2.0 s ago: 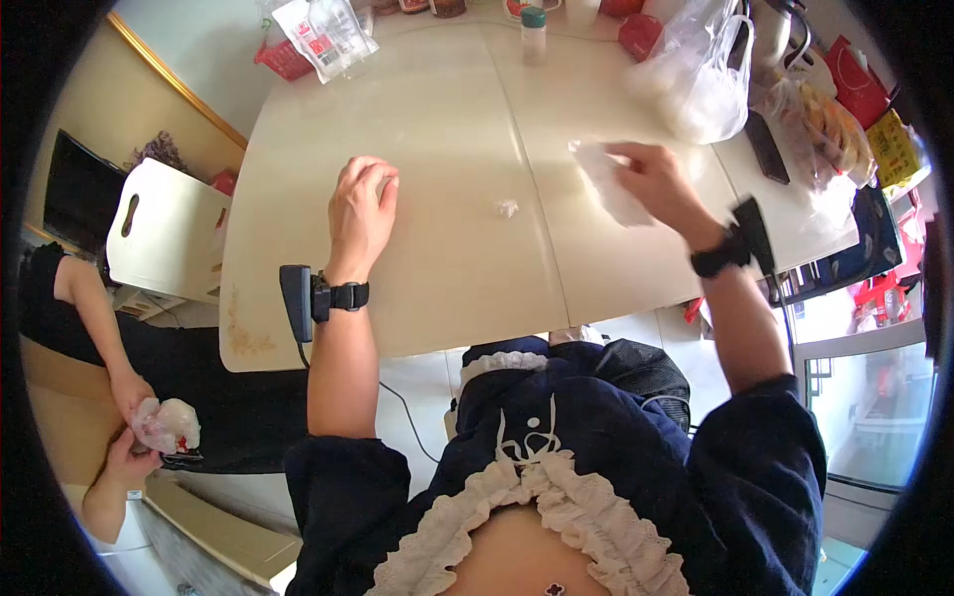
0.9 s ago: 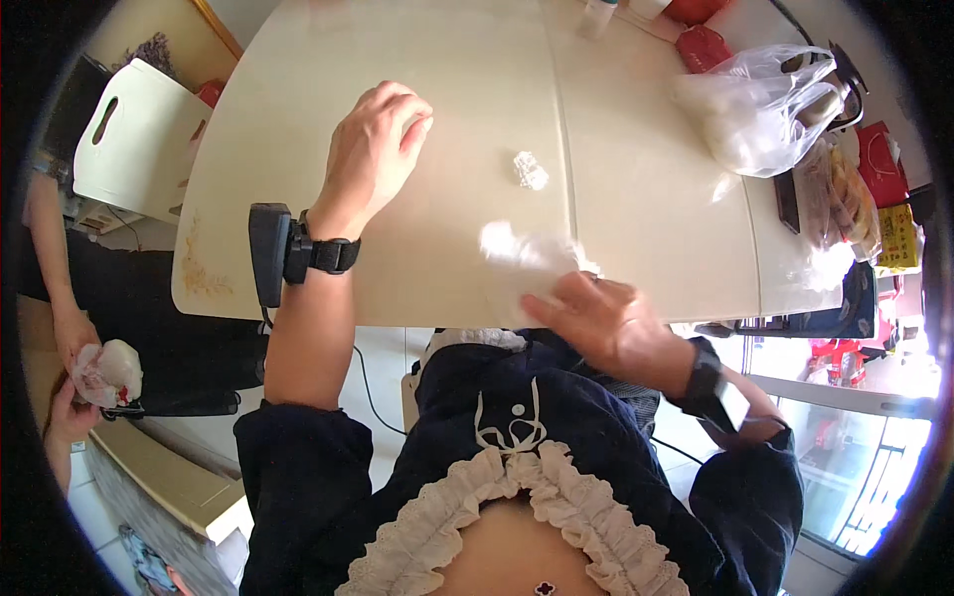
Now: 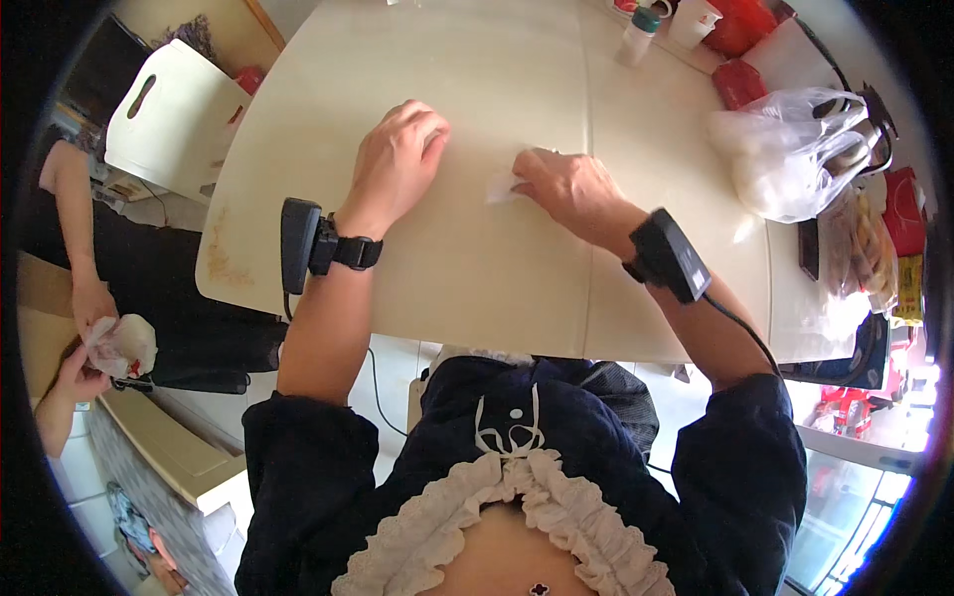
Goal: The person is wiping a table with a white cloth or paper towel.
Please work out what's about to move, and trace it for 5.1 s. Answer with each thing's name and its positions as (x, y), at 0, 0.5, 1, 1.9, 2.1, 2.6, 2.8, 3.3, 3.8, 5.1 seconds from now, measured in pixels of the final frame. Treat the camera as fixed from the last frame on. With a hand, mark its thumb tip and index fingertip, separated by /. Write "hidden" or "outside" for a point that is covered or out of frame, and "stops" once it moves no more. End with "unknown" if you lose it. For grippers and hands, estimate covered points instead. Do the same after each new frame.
white paper towel: (511, 182) (458, 215) (471, 188) (487, 189) (488, 188) (502, 184) (517, 190) (521, 176) (524, 177) (493, 184)
left hand: (438, 133)/(438, 130) (439, 108)/(439, 104) (436, 127)/(433, 131) (438, 140)/(439, 137) (442, 143)/(448, 134) (499, 199)/(482, 141) (500, 198)/(483, 124) (504, 189)/(509, 159) (489, 214)/(508, 185) (472, 203)/(485, 187)
right hand: (521, 188)/(526, 173) (470, 238)/(466, 219) (480, 192)/(476, 171) (497, 194)/(481, 185) (498, 192)/(484, 183) (503, 185)/(486, 168) (505, 184)/(491, 168) (503, 112)/(503, 54) (612, 447)/(610, 445) (767, 379)/(768, 361)

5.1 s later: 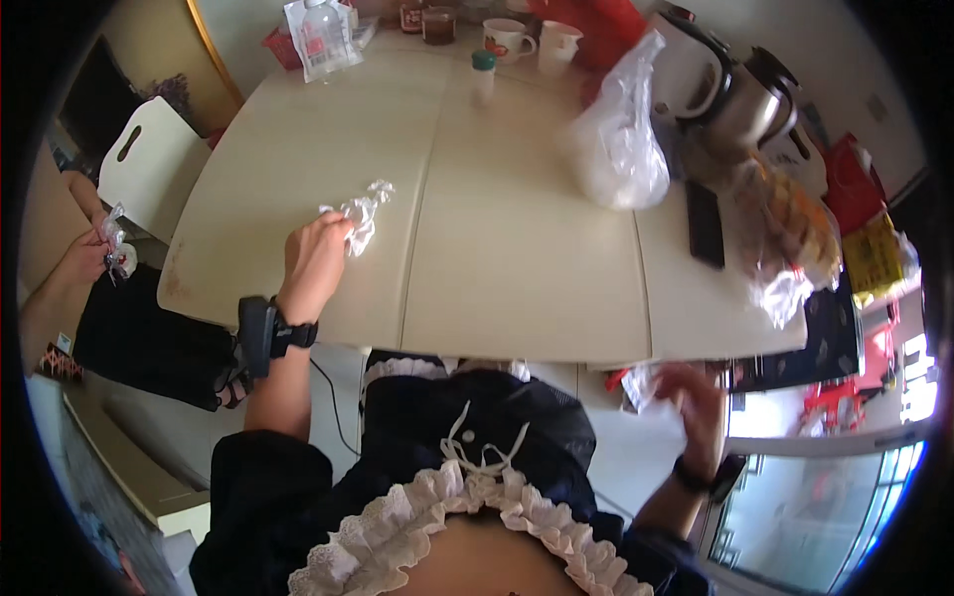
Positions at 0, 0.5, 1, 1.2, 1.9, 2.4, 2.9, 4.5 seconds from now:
white paper towel: (355, 223) (370, 217) (368, 223) (366, 224) (403, 103) (390, 67) (331, 196) (416, 133)
white plastic bag with food: (619, 142) (642, 134) (715, 147) (676, 162) (649, 139) stops
left hand: (338, 239)/(349, 226) (348, 231)/(351, 230) (348, 236)/(355, 226) (347, 237)/(354, 221) (294, 158)/(288, 146) (269, 160)/(263, 150) (258, 167)/(256, 161) (293, 174)/(293, 167)
right hand: (660, 385)/(665, 367) (642, 114)/(651, 119) (721, 149)/(724, 148) (709, 136)/(736, 116) (394, 100)/(387, 89) (394, 84)/(389, 81) (347, 195)/(327, 200) (421, 155)/(400, 140)

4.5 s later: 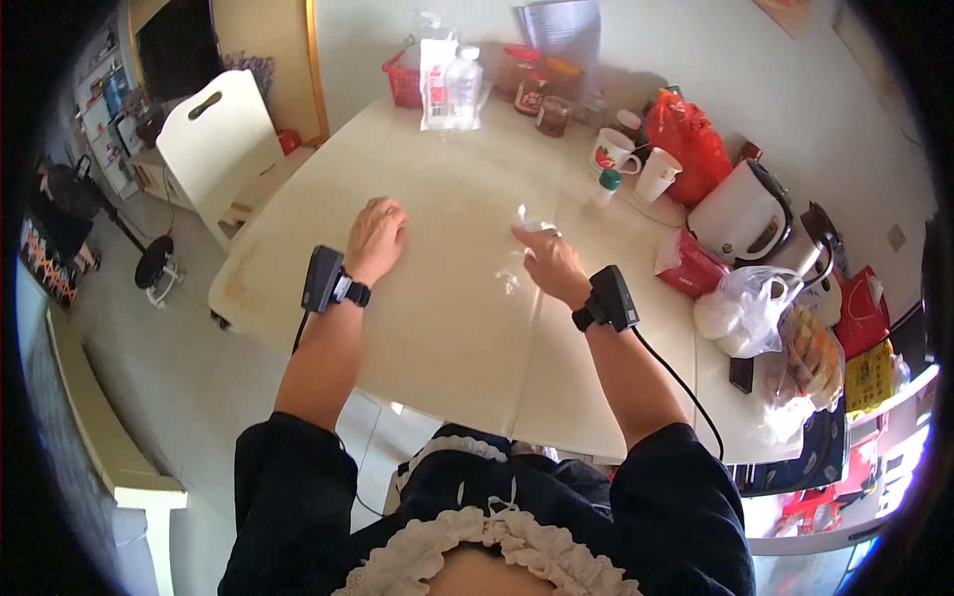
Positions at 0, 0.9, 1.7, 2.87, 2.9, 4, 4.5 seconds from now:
white paper towel: (531, 228) (517, 252) hidden (525, 241) (524, 239) (504, 246) (509, 268)
small bottle with green cap: (604, 189) (604, 189) (303, 110) (555, 177) stops
left hand: (399, 227)/(402, 220) (391, 224)/(389, 215) (399, 224)/(396, 222) (401, 224)/(399, 223) (401, 224)/(398, 223) (406, 231)/(405, 228) (425, 245)/(424, 229)
right hand: (534, 252)/(517, 231) (572, 207)/(594, 199) (309, 134)/(327, 111) (536, 257)/(527, 243) (535, 254)/(527, 240) (520, 256)/(506, 251) (528, 277)/(512, 265)

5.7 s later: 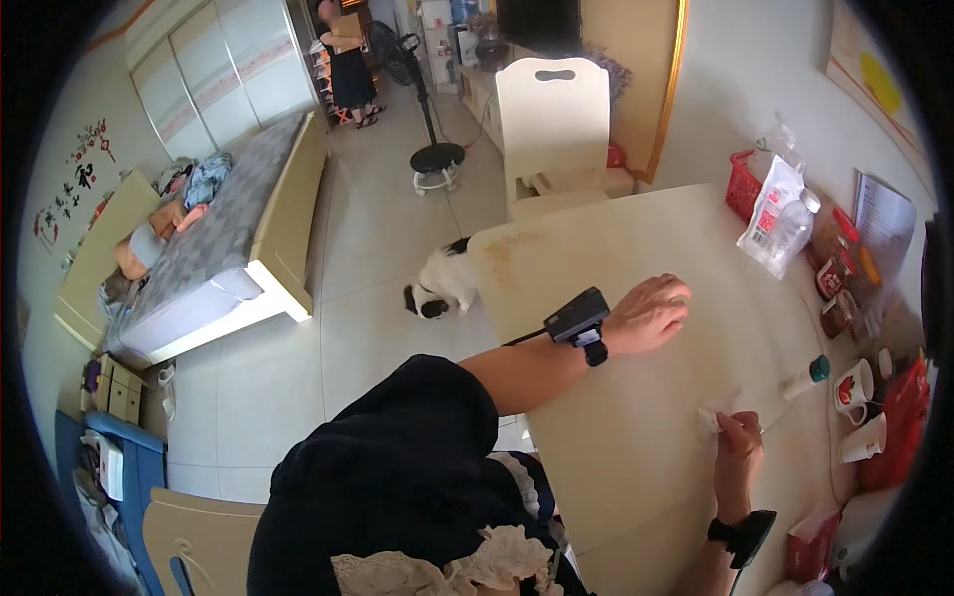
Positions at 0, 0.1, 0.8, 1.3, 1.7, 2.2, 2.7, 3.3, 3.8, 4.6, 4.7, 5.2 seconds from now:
white paper towel: (715, 419) (713, 415) (717, 413) (723, 416) (716, 415) (717, 416) (720, 414) (713, 419) (710, 403) (739, 379) (737, 333) (712, 257)
left hand: (676, 324)/(676, 318) (673, 325)/(674, 318) (680, 341)/(675, 337) (694, 376)/(689, 368) (685, 367)/(680, 363) (688, 374)/(683, 370) (584, 455)/(601, 405) (565, 457)/(582, 396) (572, 455)/(592, 396) (577, 459)/(596, 396) (573, 461)/(591, 397) (585, 477)/(602, 412)
right hand: (725, 432)/(723, 418) (723, 432)/(721, 419) (722, 430)/(720, 418) (731, 430)/(730, 414) (728, 432)/(725, 415) (728, 435)/(726, 419) (727, 427)/(727, 414) (718, 427)/(718, 422) (864, 276)/(859, 288) (747, 368)/(743, 359) (748, 325)/(744, 318) (725, 260)/(725, 253)

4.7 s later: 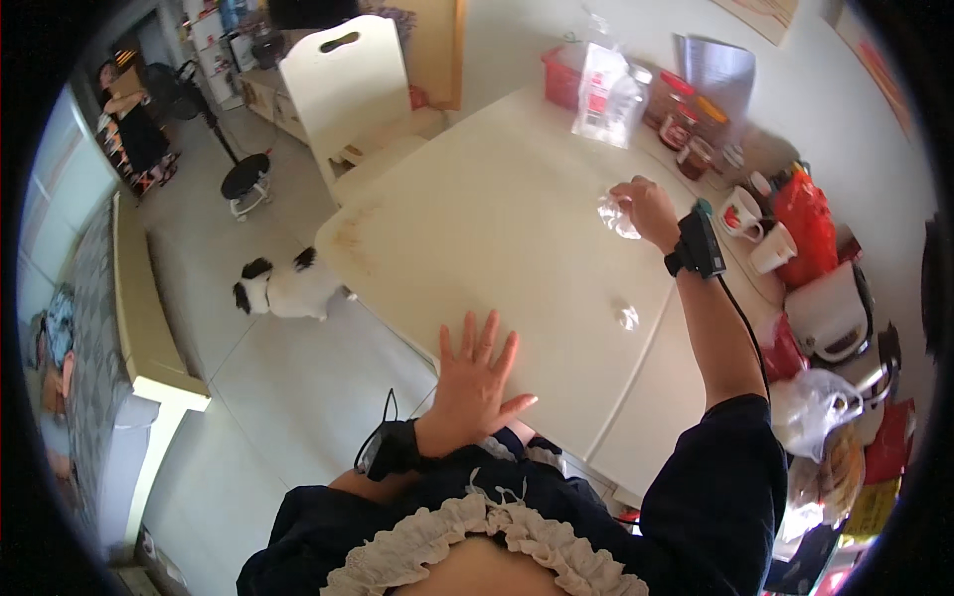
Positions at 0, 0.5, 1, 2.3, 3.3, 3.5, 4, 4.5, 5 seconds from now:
white paper towel: (616, 215) (556, 155) (596, 199) (476, 193) (523, 259) (416, 267) (586, 284) (487, 331) (609, 305)
left hand: (529, 395)/(510, 332) (548, 403)/(527, 340) (525, 399)/(508, 337) (541, 403)/(530, 340) (510, 390)/(496, 339) (456, 367)/(432, 321) (451, 310)/(447, 283) (428, 300)/(424, 272) (491, 296)/(486, 266)
right hand: (620, 202)/(613, 198) (569, 153)/(566, 147) (596, 208)/(574, 187) (474, 219)/(470, 199) (519, 275)/(513, 263) (412, 317)/(399, 302) (595, 306)/(566, 279) (478, 371)/(455, 346) (610, 324)/(591, 296)

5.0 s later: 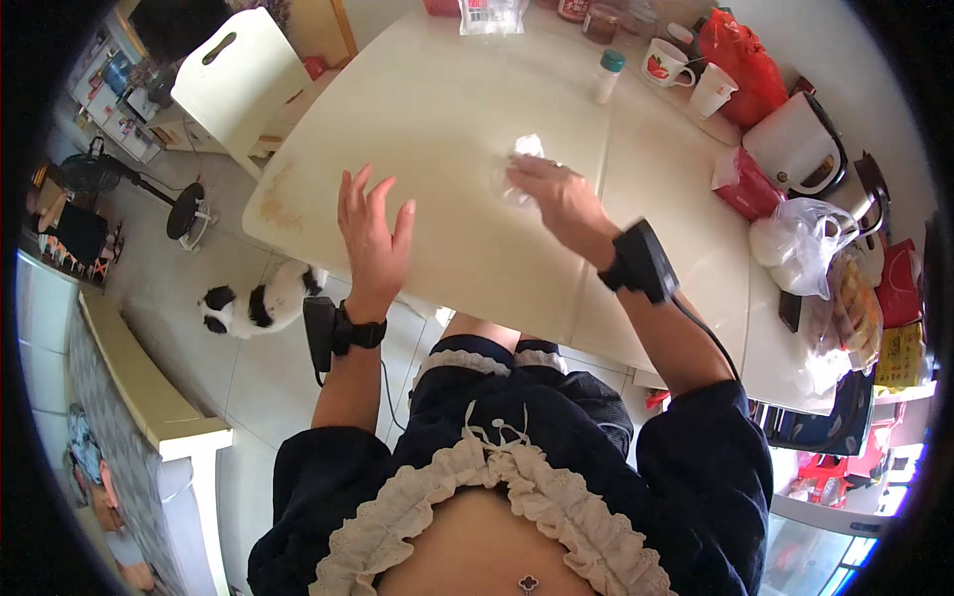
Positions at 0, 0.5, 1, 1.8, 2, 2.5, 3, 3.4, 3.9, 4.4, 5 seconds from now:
white paper towel: (522, 168) (508, 218) (582, 236) (596, 129) (686, 190) (765, 320) (655, 211) (690, 202) (760, 305) (605, 155) (627, 134)
left hand: (407, 205)/(391, 179) (422, 214)/(405, 191) (426, 213)/(408, 193) (435, 212)/(417, 193) (430, 212)/(414, 191) (420, 215)/(411, 191) (421, 219)/(411, 193) (424, 220)/(416, 194) (435, 226)/(425, 194) (427, 219)/(422, 195) (420, 220)/(416, 199)
right hand: (542, 195)/(512, 173) (537, 241)/(504, 231) (608, 265)/(592, 235) (607, 140)/(595, 126) (693, 196)/(688, 170) (760, 336)/(761, 339) (642, 240)/(646, 240) (690, 219)/(685, 229) (748, 310)/(745, 317) (598, 179)/(598, 176) (626, 136)/(626, 137)

